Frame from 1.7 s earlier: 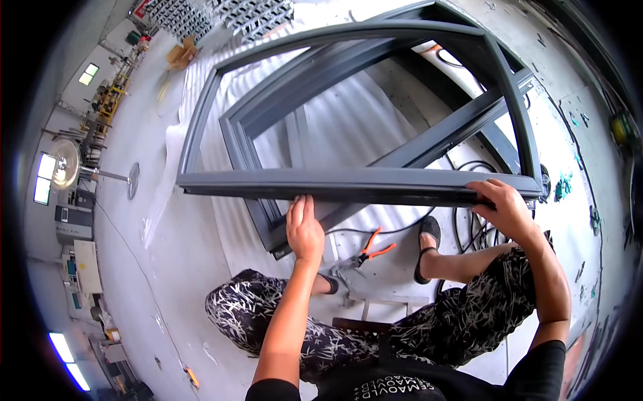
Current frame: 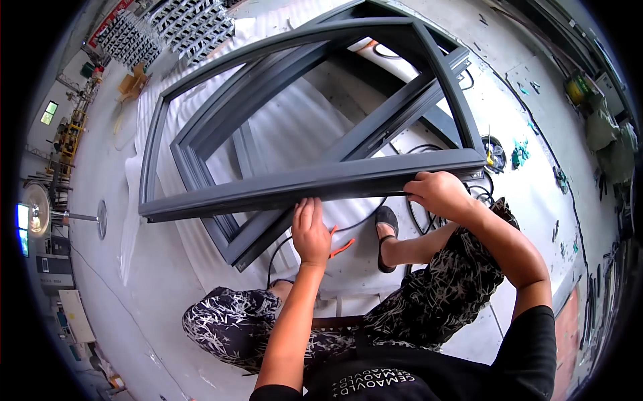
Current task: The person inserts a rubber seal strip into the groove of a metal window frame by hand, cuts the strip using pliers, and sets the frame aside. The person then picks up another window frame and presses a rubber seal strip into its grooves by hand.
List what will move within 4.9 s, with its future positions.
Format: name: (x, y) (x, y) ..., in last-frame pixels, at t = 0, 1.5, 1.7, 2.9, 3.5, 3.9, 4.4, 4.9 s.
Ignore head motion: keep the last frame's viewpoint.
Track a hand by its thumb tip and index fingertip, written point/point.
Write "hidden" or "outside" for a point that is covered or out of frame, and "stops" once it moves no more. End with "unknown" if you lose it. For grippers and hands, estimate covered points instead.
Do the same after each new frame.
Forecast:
dark gray metal window frame: (306, 108) (314, 113) (321, 111) (328, 108) (328, 108) (332, 105) (327, 108) (316, 111)
black rubber seal strip: (367, 195) (429, 187) (438, 193) (433, 195) (428, 188) (435, 186) (440, 187) (454, 180)
left hand: (317, 217)/(318, 199) (361, 213)/(365, 196) (371, 212)/(372, 193) (361, 196)/(362, 194) (362, 194)/(364, 192) (388, 191)/(388, 189) (402, 189)/(399, 186) (401, 191)/(402, 189)
right hand: (414, 201)/(411, 193) (486, 185)/(489, 178) (481, 194)/(483, 189) (478, 190)/(479, 195) (474, 192)/(475, 189) (472, 191)/(473, 190) (475, 195)/(478, 192) (494, 175)/(495, 166)

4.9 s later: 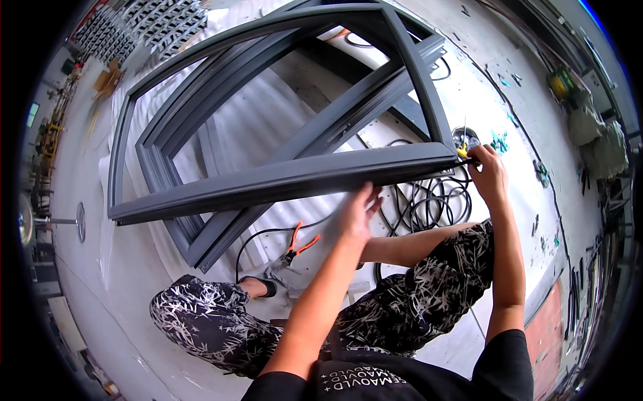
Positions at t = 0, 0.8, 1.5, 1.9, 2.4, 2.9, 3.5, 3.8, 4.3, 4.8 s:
dark gray metal window frame: (276, 100) (227, 105) (159, 145) (186, 141) (188, 139) (206, 159) stops
black rubber seal strip: (427, 171) (396, 178) (213, 253) (270, 284) (257, 293) (261, 297) (261, 296) (262, 297) (263, 298) (270, 293)
left hand: (368, 183)/(369, 181) (253, 173)/(246, 164) (208, 257)/(211, 254) (217, 249)/(225, 244) (215, 245)/(224, 240) (215, 240)/(224, 240) (228, 253)/(237, 252) (237, 262)/(245, 261) (247, 272)/(253, 272) (272, 303)/(280, 301)
right hand: (472, 166)/(472, 157) (401, 182)/(416, 162) (232, 270)/(233, 252) (284, 303)/(280, 291) (278, 312)/(275, 300) (271, 315)/(268, 320) (272, 311)/(271, 313) (271, 310)/(271, 311) (269, 310)/(270, 306) (330, 251)/(331, 246)

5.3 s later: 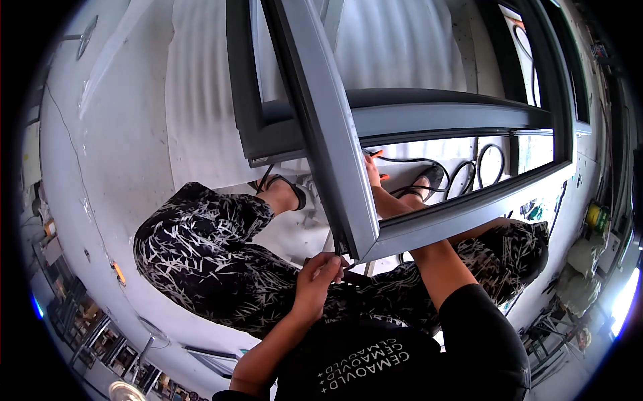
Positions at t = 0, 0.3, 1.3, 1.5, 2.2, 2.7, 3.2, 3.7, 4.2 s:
black rubber seal strip: (337, 251) (336, 253) (335, 225) (335, 227) (331, 237) (334, 237) (338, 237) (343, 246) (347, 245)
orange-handled pliers: (376, 167) (377, 171) (388, 285) (380, 259) (375, 254) (372, 251) hidden hidden hidden
left hand: (336, 260)/(342, 264) (335, 261)/(340, 265) (333, 239)/(336, 242) (333, 241)/(330, 237) (332, 251)/(331, 247) (329, 252)/(330, 248) (336, 252)/(341, 249) (339, 247)/(339, 245) (326, 217)/(329, 211)
right hand: (348, 169)/(347, 164) (352, 178)/(348, 169) (380, 301)/(377, 286) (374, 279)/(373, 261) (371, 271)/(359, 248) (367, 266)/(365, 250) (395, 212)/(397, 204) (361, 273)/(354, 255) (357, 260)/(359, 253)

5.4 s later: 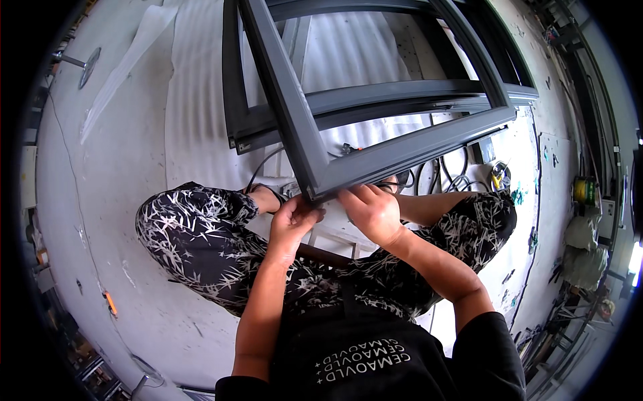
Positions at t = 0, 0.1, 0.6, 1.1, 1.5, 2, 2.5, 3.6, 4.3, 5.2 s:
dark gray metal window frame: (362, 45) (361, 45) (360, 44) (361, 42) (367, 36) (350, 18) (370, 18) (364, 18) stops
black rubber seal strip: (330, 202) (329, 202) (328, 201) (330, 198) (331, 196) (350, 164) (364, 153) (330, 185) (362, 223) (331, 211)
orange-handled pliers: (349, 150) (349, 150) (349, 150) (349, 150) (349, 150) (349, 150) (349, 150) (349, 150) hidden (368, 237)
left hand: (314, 207)/(316, 199) (315, 208)/(315, 197) (316, 201)/(318, 205) (320, 199)/(321, 198) (331, 201)/(331, 196) (250, 166)/(255, 167) (283, 183)/(291, 188) (406, 180)/(407, 170) (355, 227)/(351, 224) (330, 215)/(327, 214)
right hand: (347, 201)/(344, 193) (348, 202)/(345, 195) (352, 206)/(344, 197) (350, 205)/(343, 196) (348, 206)/(343, 198) (440, 170)/(438, 162) (430, 152)/(432, 144) (420, 184)/(414, 173) (380, 168)/(378, 165) (368, 251)/(369, 243)

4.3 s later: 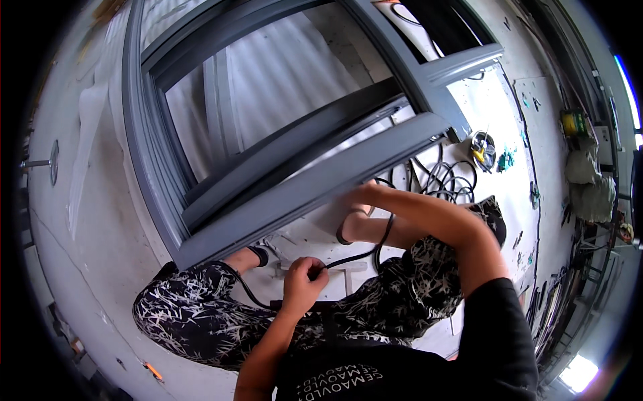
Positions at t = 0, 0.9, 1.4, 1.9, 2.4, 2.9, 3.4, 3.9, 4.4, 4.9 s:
dark gray metal window frame: (241, 60) (241, 60) (241, 60) (241, 60) (241, 60) (241, 60) (241, 60) (231, 64) (242, 57) (251, 49)
black rubber seal strip: (332, 265) (295, 264) (298, 277) (304, 278) (280, 271) (275, 278) (300, 227) (292, 212) (323, 200) (313, 198)
orange-handled pliers: hidden (337, 284) (322, 280) (329, 279) (349, 241) (341, 231) (333, 221) (325, 211) stops
left hand: (324, 270)/(320, 269) (296, 269)/(292, 268) (301, 282)/(296, 280) (307, 287)/(302, 284) (287, 275)/(286, 271) (361, 251)/(365, 240) (291, 245)/(282, 228) (260, 238)/(255, 228) (304, 223)/(314, 204) (291, 223)/(295, 208)
right hand: (342, 191)/(340, 187) (340, 296)/(341, 285) (317, 290)/(326, 277) (320, 289)/(330, 278) (328, 235)/(336, 236) (333, 187)/(332, 176) (326, 209)/(322, 213) (345, 188)/(339, 192) (342, 179)/(332, 194) (333, 182)/(322, 201)

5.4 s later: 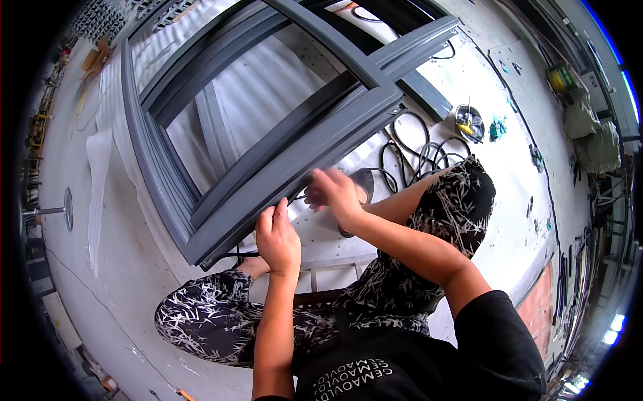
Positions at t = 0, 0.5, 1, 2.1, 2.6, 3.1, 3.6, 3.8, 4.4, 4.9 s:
dark gray metal window frame: (226, 78) (223, 76) (225, 72) (216, 79) (216, 85) (216, 87) (214, 88) (212, 89) (212, 85) (202, 95)
black rubber seal strip: (299, 190) (298, 187) (291, 193) (288, 192) (287, 194) (283, 198) (280, 202) (278, 201) (290, 188) (274, 202)
left hand: (284, 214)/(284, 201) (276, 221)/(269, 209) (274, 222)/(269, 209) (267, 222)/(268, 209) (269, 222)/(268, 209) (269, 221)/(268, 209) (269, 220)/(267, 206) (268, 221)/(267, 209) (267, 220)/(267, 209) (253, 230)/(250, 224)
right hand: (317, 170)/(313, 181) (333, 160)/(325, 176) (308, 178)/(305, 191) (309, 176)/(309, 180) (305, 179)/(305, 182) (294, 190)/(295, 191) (284, 196)/(284, 195) (282, 200)/(283, 196) (329, 160)/(332, 166) (303, 189)/(306, 188)

